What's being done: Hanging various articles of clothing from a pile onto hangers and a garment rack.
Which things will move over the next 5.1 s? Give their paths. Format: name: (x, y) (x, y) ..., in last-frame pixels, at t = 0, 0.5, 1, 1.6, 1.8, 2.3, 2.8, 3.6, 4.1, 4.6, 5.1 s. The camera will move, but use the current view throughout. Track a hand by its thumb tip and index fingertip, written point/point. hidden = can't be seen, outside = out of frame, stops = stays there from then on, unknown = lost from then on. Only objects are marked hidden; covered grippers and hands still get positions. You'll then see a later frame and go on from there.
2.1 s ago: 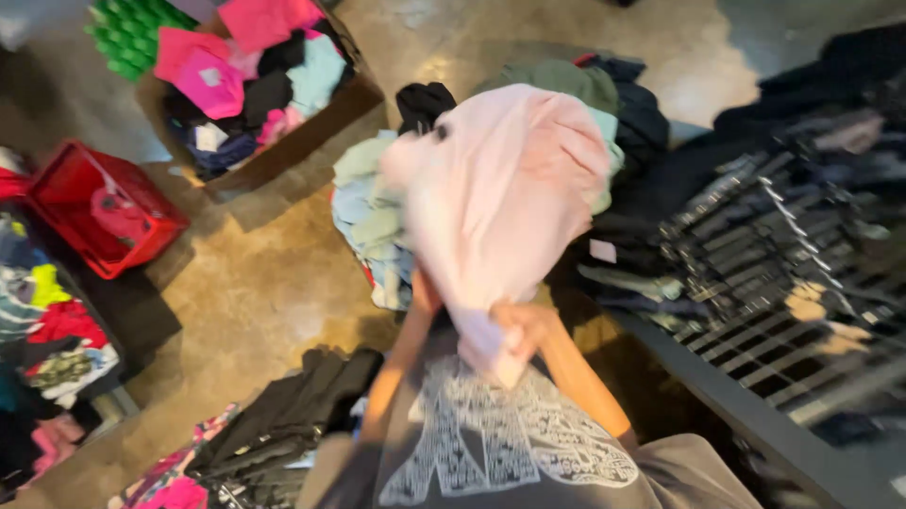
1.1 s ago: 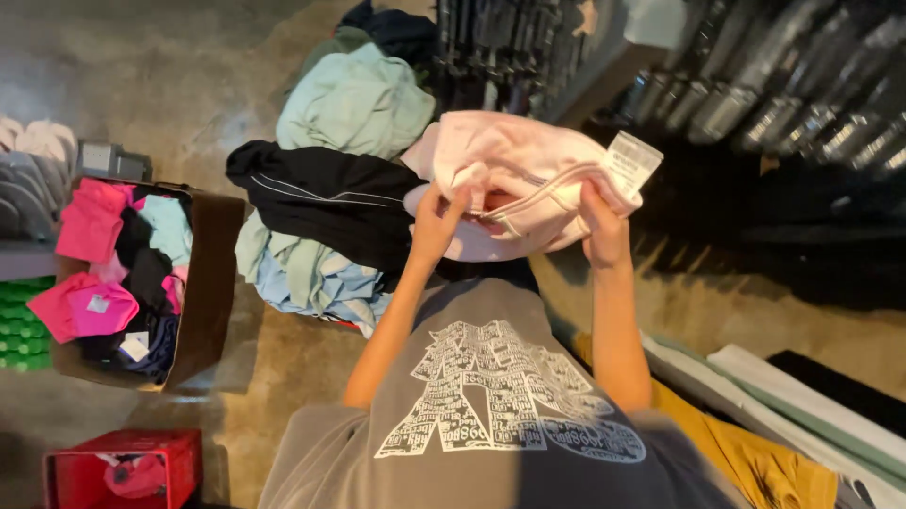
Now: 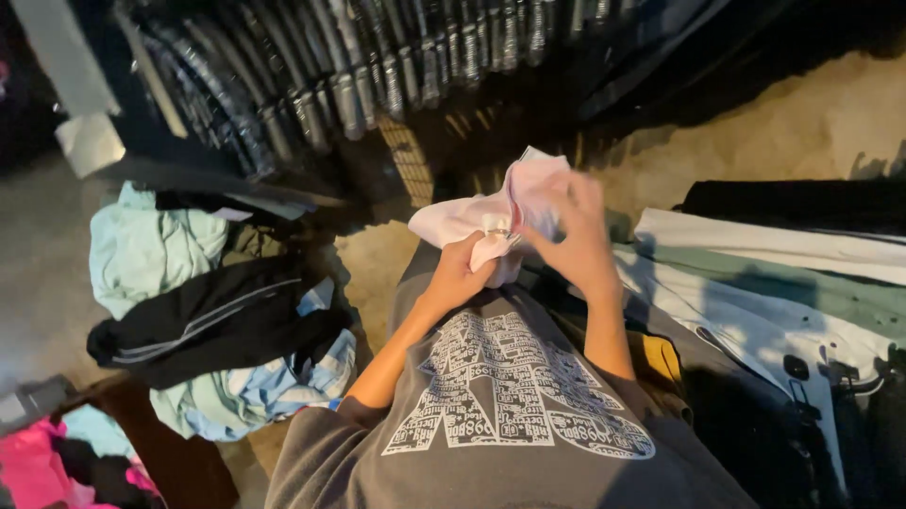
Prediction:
light pink zip-up jacket: (495, 215) (566, 160) (585, 124) (581, 88) (634, 37) outside outside (633, 15) outside outside (609, 33)
left hand: (493, 261)/(500, 240) (575, 207)/(567, 197) (580, 172)/(576, 154) (546, 152)/(519, 134) (593, 139)/(583, 122) outside outside outside outside outside outside
right hand: (523, 226)/(541, 191) (620, 146)/(622, 139) (660, 84)/(654, 93) (628, 50)/(608, 54) (693, 7)/(677, 11) (715, 5)/(704, 1) outside outside outside outside (640, 69)/(632, 48)

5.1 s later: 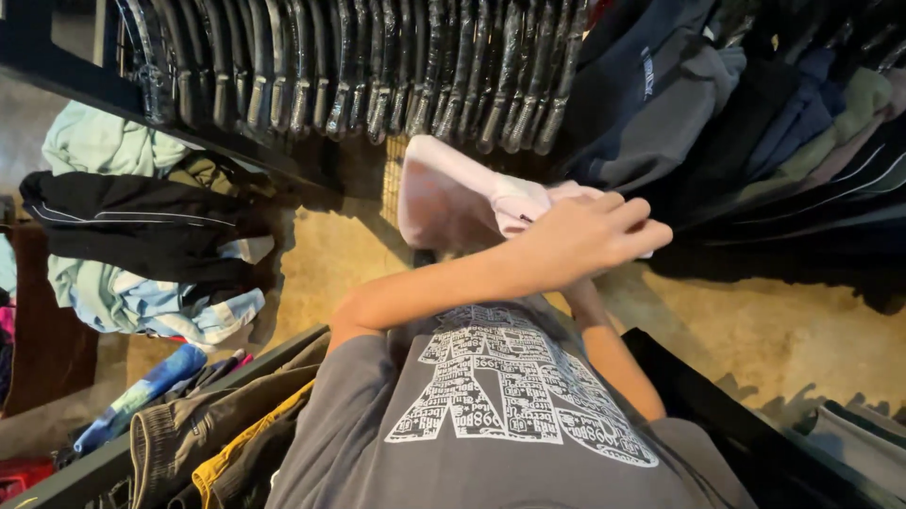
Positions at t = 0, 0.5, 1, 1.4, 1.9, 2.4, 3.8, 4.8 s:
light pink zip-up jacket: (474, 201) (510, 194) (531, 198) (552, 192) (548, 185) (581, 164) (472, 143) (454, 146)
black plastic hanger: (603, 272) (587, 287) (577, 298) (658, 300) (687, 309) (720, 266) (587, 110) (498, 90)
left hand: (625, 242)/(652, 231) (637, 284)/(657, 280) (618, 368)/(639, 363) (581, 371)/(632, 372) (580, 79)/(551, 57) (546, 109)/(538, 57) (402, 93)/(318, 57) (322, 100)/(258, 73)
right hand: (530, 233)/(531, 211) (536, 250)/(540, 241) (565, 280)/(572, 266) (574, 301)/(584, 282) (554, 308)/(563, 281) (557, 287)/(566, 256) (593, 200)/(608, 131) (609, 155)/(620, 94)

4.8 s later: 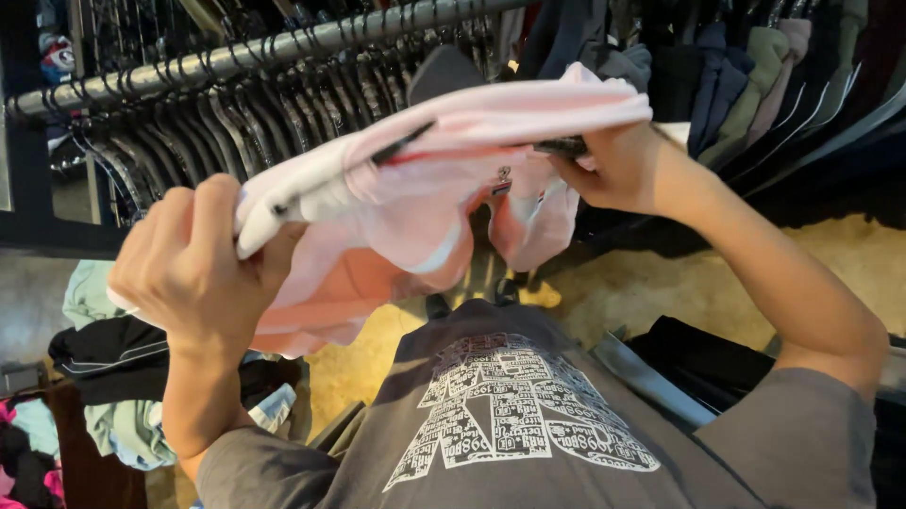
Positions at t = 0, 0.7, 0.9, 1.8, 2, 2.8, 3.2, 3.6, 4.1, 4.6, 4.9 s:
light pink zip-up jacket: (411, 205) (413, 205) (400, 194) (384, 260) (369, 256) (423, 200) (427, 208) (452, 218) (464, 216) (493, 190) (492, 188)
black plastic hanger: (411, 148) (392, 127) (504, 146) (390, 220) (388, 184) (472, 159) (480, 170) (530, 187) (545, 188) (490, 164) (496, 160)
left hand: (287, 204)/(231, 200) (325, 214)/(254, 210) (307, 204)/(249, 214) (273, 234)/(225, 227) (268, 227)/(219, 231) (353, 218)/(326, 200) (375, 214)/(354, 192) (324, 231)/(337, 192) (326, 245)/(341, 190) (444, 212)/(429, 191) (456, 207)/(432, 191)
right hand: (554, 168)/(542, 116) (557, 182)/(527, 145) (534, 185)/(517, 140) (560, 214)/(538, 205) (509, 224)/(496, 210) (527, 166)/(530, 165) (522, 172)/(508, 137) (588, 188)/(577, 151) (618, 195)/(592, 162) (571, 226)/(577, 227) (486, 218)/(486, 210)

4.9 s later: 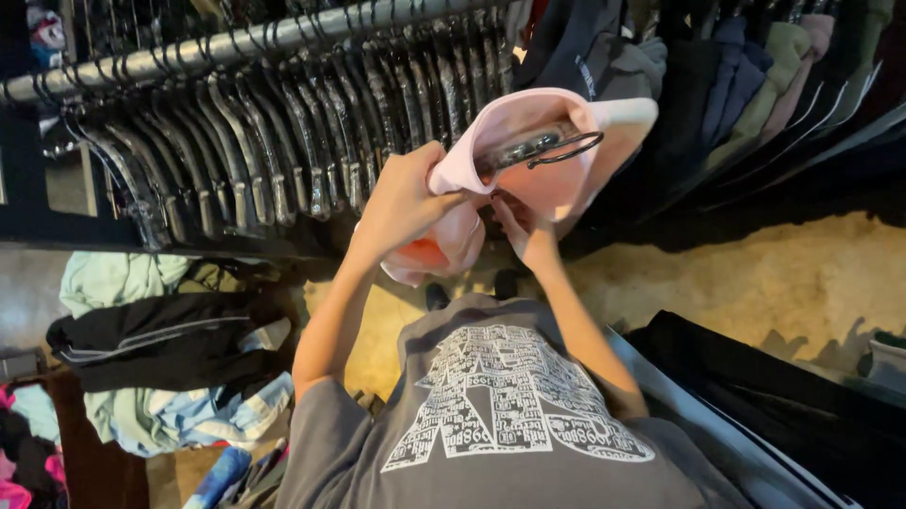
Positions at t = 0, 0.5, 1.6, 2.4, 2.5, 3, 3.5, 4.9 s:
light pink zip-up jacket: (510, 177) (495, 181) (504, 179) (532, 214) (539, 229) (640, 281) (558, 203) (506, 117)
black plastic hanger: (521, 150) (501, 142) (507, 144) (592, 180) (600, 177) (699, 243) (567, 126) (525, 44)
left hand: (474, 195)/(449, 175) (462, 190)/(445, 169) (473, 215)/(450, 176) (548, 183)/(572, 122) (600, 199)/(633, 157) (696, 266)/(725, 234) (515, 109)/(508, 81) (536, 55)/(530, 24)
right hand: (497, 205)/(498, 197) (530, 200)/(523, 216) (542, 204)/(534, 224) (614, 132)/(619, 164) (613, 125)/(627, 159) (672, 304)/(691, 247) (567, 185)/(560, 190) (566, 46)/(581, 48)

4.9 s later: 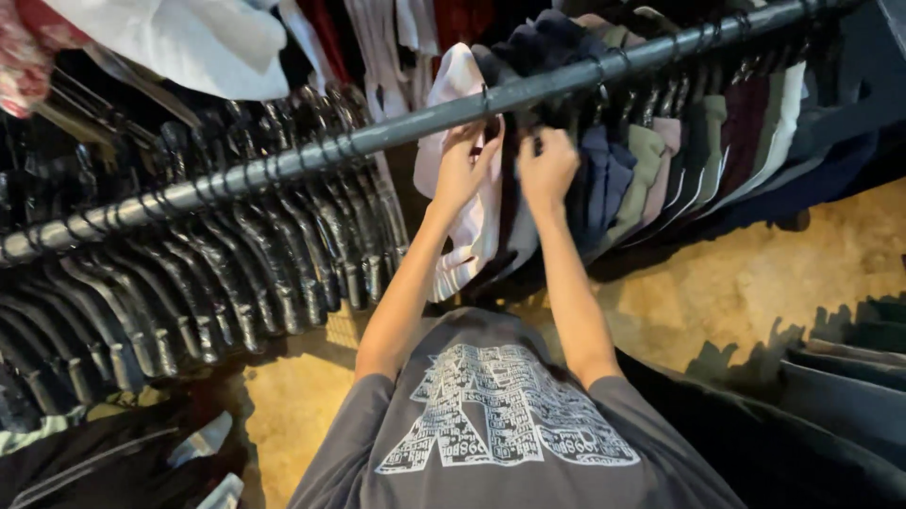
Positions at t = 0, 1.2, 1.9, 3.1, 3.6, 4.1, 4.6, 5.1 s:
light pink zip-up jacket: (464, 191) (445, 203) stops
black garment with white piping: (92, 467) (92, 467) (92, 467) (92, 467) outside outside outside outside
left hand: (497, 141)/(488, 112) (422, 332)/(401, 305) (267, 505)/(255, 493) outside outside outside outside outside
right hand: (522, 131)/(536, 132) (437, 321)/(433, 314) outside/(241, 505) outside outside outside outside outside

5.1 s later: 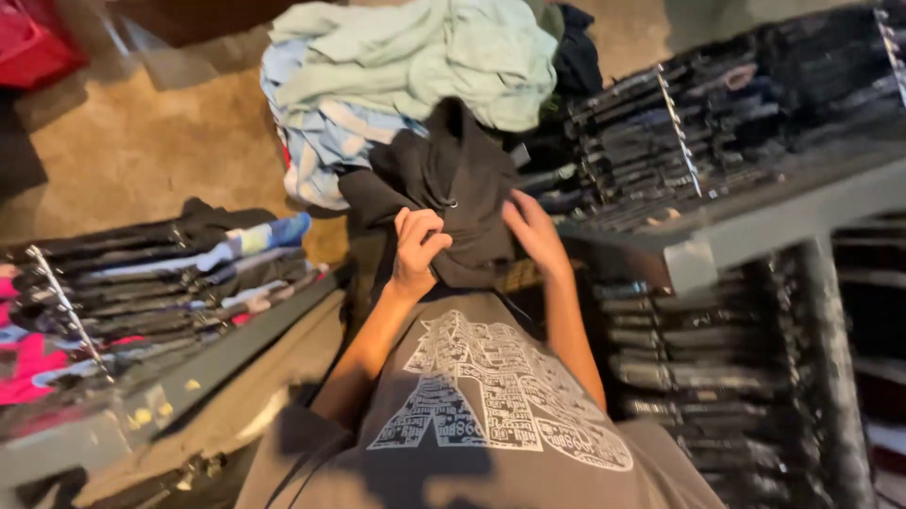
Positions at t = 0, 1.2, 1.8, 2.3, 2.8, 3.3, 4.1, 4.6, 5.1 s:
black garment with white piping: (436, 198) (601, 379) outside outside outside outside outside outside outside
left hand: (449, 249)/(444, 240) (578, 308)/(587, 310) outside outside outside outside outside outside outside
right hand: (506, 206)/(509, 190) (626, 459)/(638, 414) outside outside outside outside outside outside outside

